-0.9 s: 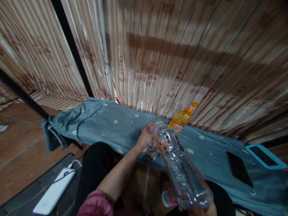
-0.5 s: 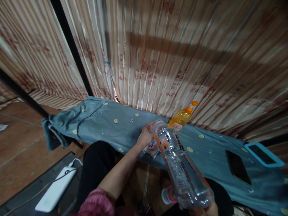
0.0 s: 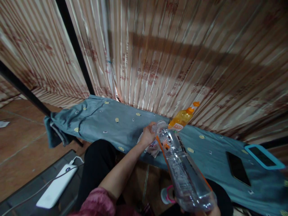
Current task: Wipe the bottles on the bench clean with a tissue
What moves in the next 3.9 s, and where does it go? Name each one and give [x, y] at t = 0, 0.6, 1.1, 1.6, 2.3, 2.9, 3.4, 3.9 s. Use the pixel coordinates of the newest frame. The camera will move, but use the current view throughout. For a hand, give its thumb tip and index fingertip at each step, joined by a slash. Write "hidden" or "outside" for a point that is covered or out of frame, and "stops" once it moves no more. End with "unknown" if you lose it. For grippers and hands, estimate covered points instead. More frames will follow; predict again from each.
large clear plastic bottle with orange label: [184, 171] [183, 171] [180, 168] [180, 167] [182, 169] stops

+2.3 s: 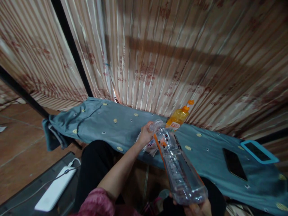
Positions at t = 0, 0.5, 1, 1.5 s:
right hand: [191, 195]/[186, 170] [189, 197]/[185, 169] [189, 199]/[187, 176] [190, 200]/[185, 171]

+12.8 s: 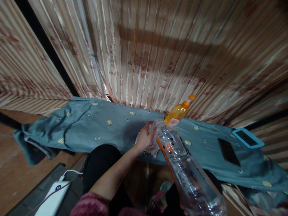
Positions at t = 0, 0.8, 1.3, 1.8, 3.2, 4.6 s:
large clear plastic bottle with orange label: [186, 172] [184, 171] [182, 169] [180, 170] [186, 173] [187, 174]
left hand: [156, 127]/[156, 124] [161, 131]/[157, 124] [161, 132]/[158, 124] [160, 132]/[157, 123] [163, 135]/[160, 124] [163, 135]/[160, 124]
right hand: [191, 168]/[186, 174] [206, 209]/[190, 175] unknown

